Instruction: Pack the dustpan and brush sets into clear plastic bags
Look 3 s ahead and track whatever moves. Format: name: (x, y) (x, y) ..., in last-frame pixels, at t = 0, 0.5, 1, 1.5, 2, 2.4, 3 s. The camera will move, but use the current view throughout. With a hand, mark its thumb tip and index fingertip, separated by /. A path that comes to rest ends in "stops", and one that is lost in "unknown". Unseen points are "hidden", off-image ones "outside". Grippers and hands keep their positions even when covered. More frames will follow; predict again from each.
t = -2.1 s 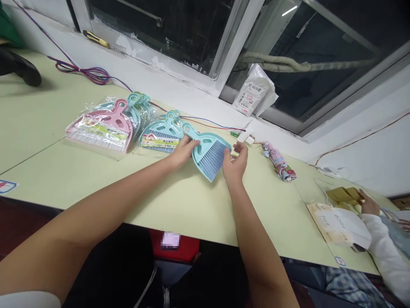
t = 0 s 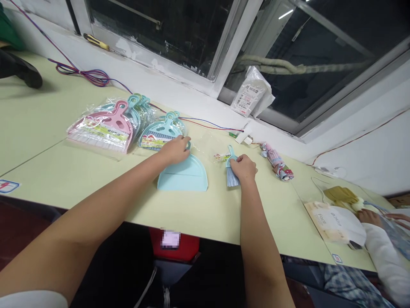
light blue dustpan: (183, 174) (185, 178) (188, 177) (193, 176) stops
small light blue brush: (231, 168) (231, 172) (231, 174) (230, 175) (229, 179) stops
left hand: (188, 150)/(191, 140) (188, 153)/(195, 146) (191, 150)/(192, 145) (191, 150)/(188, 152) (195, 139)/(187, 147) (200, 145)/(186, 152) (202, 148)/(189, 156)
right hand: (234, 161)/(237, 162) (233, 165)/(236, 166) (233, 167)/(237, 168) (234, 162)/(234, 164) (229, 154)/(228, 160) (225, 153)/(224, 159) (222, 153)/(220, 160)

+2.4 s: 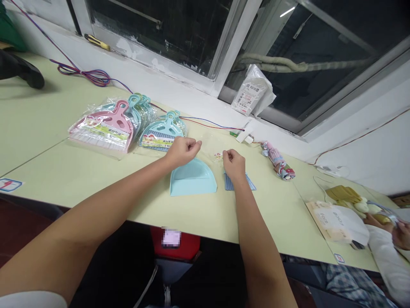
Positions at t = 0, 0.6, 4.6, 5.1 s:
left hand: (200, 144)/(186, 151) (202, 147)/(189, 154) (244, 191)/(217, 200) unknown
right hand: (225, 152)/(224, 158) (222, 152)/(220, 159) (230, 160)/(230, 160) (232, 166)/(237, 164)

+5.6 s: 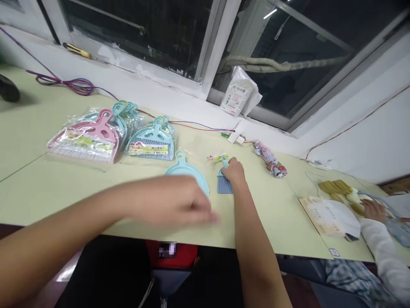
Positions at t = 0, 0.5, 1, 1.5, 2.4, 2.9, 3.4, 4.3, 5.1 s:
light blue dustpan: (184, 171) (184, 183) (181, 189) (184, 195) (189, 189) (189, 178) (191, 180) (191, 177) (191, 173)
small light blue brush: (224, 176) (212, 173) (179, 189) (171, 191) (175, 186) (179, 178) (180, 179) (178, 177) (177, 175)
colorful paper label: (217, 158) (217, 158) (217, 158) (217, 158) (217, 158) (217, 158) (215, 161) (227, 160) (217, 159)
right hand: (225, 170)/(228, 164) (222, 164)/(222, 158) (192, 177)/(189, 169) (186, 180)/(184, 175) (190, 174)/(187, 169) (228, 161)/(228, 157) (209, 165)/(216, 161) (227, 160)/(228, 158) (227, 154)/(231, 152)

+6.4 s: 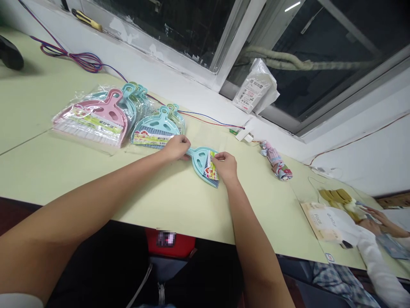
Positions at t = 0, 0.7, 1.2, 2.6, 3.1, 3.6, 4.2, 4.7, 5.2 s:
light blue dustpan: (205, 164) (207, 167) (209, 167) (208, 167) (208, 167) (206, 167) (206, 167) (209, 163) (212, 159)
small light blue brush: (204, 163) (205, 164) (208, 163) (207, 164) (207, 164) (206, 165) (206, 165) (209, 161) (212, 158)
colorful paper label: (211, 167) (211, 168) (212, 171) (211, 169) (211, 168) (211, 167) (210, 168) (213, 164) (217, 160)
left hand: (190, 148)/(191, 147) (201, 157)/(200, 155) (207, 173)/(210, 174) (207, 171)/(209, 173) (208, 170)/(211, 171) (188, 162)/(200, 150) (189, 162)/(199, 153) (190, 159)/(198, 147) (191, 158)/(200, 143)
right hand: (214, 159)/(215, 158) (212, 159)/(212, 157) (212, 160)/(211, 156) (217, 160)/(216, 155) (222, 158)/(223, 161) (219, 163)/(222, 159) (221, 158)/(222, 159) (223, 154)/(218, 156) (225, 154)/(220, 155)

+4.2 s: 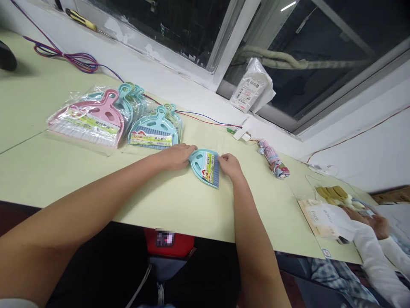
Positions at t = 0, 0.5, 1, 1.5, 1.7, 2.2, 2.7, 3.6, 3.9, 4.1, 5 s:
light blue dustpan: (204, 166) (207, 162) (210, 158) (240, 157) (243, 158) (242, 159) (241, 168) (235, 165) (231, 165) (230, 164) (234, 166)
small light blue brush: (204, 164) (207, 161) (210, 158) (239, 156) (243, 156) (242, 158) (241, 166) (234, 164) (231, 163) (229, 163) (233, 164)
colorful paper label: (208, 167) (211, 162) (214, 159) (244, 158) (246, 159) (246, 159) (246, 168) (238, 165) (235, 165) (234, 165) (238, 166)
clear plastic bag: (206, 139) (206, 139) (206, 139) (206, 139) (206, 139) (211, 136) (209, 151) (208, 154) stops
left hand: (187, 162)/(197, 152) (188, 158)/(196, 147) (188, 157)/(198, 142) (199, 156)/(203, 145) (200, 158)/(203, 146) (203, 146)/(205, 148) (199, 163)/(198, 164) (195, 155)/(194, 148) (194, 155)/(196, 148) (193, 152)/(196, 147) (206, 172)/(204, 156)
right hand: (219, 157)/(220, 158) (220, 153)/(216, 155) (223, 153)/(218, 154) (252, 157)/(248, 156) (256, 159)/(253, 157) (255, 160)/(252, 158) (254, 166)/(251, 164) (247, 163)/(245, 162) (243, 162)/(242, 161) (242, 161)/(240, 160) (246, 162)/(244, 162)

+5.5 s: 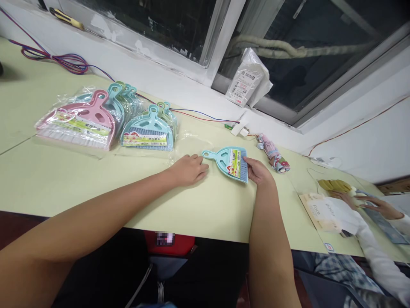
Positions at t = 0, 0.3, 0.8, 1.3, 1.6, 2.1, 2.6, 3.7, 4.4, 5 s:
light blue dustpan: (231, 163) (232, 162) (234, 162) (232, 161) (231, 161) (228, 160) (222, 159) (217, 158) (213, 157) (212, 158)
small light blue brush: (230, 161) (231, 161) (234, 160) (231, 160) (231, 159) (227, 158) (221, 157) (216, 156) (213, 155) (212, 156)
colorful paper label: (234, 163) (235, 161) (238, 162) (235, 162) (234, 161) (232, 160) (226, 159) (221, 159) (218, 157) (218, 159)
clear plastic bag: (193, 150) (192, 148) (190, 147) (191, 147) (190, 144) (192, 143) (193, 153) (198, 155) stops
left hand: (206, 173)/(204, 171) (208, 175)/(201, 171) (206, 171)/(200, 169) (204, 166)/(198, 167) (203, 168)/(197, 166) (204, 168)/(202, 165) (177, 143)/(179, 140) (186, 145)/(187, 140) stops
right hand: (243, 159)/(241, 158) (244, 158)/(243, 157) (247, 159)/(245, 159) (244, 157)/(243, 157) (243, 156)/(242, 156) (241, 154)/(239, 155) (234, 155)/(232, 155) (230, 154)/(227, 154) (225, 162)/(223, 154) (222, 164)/(221, 153)

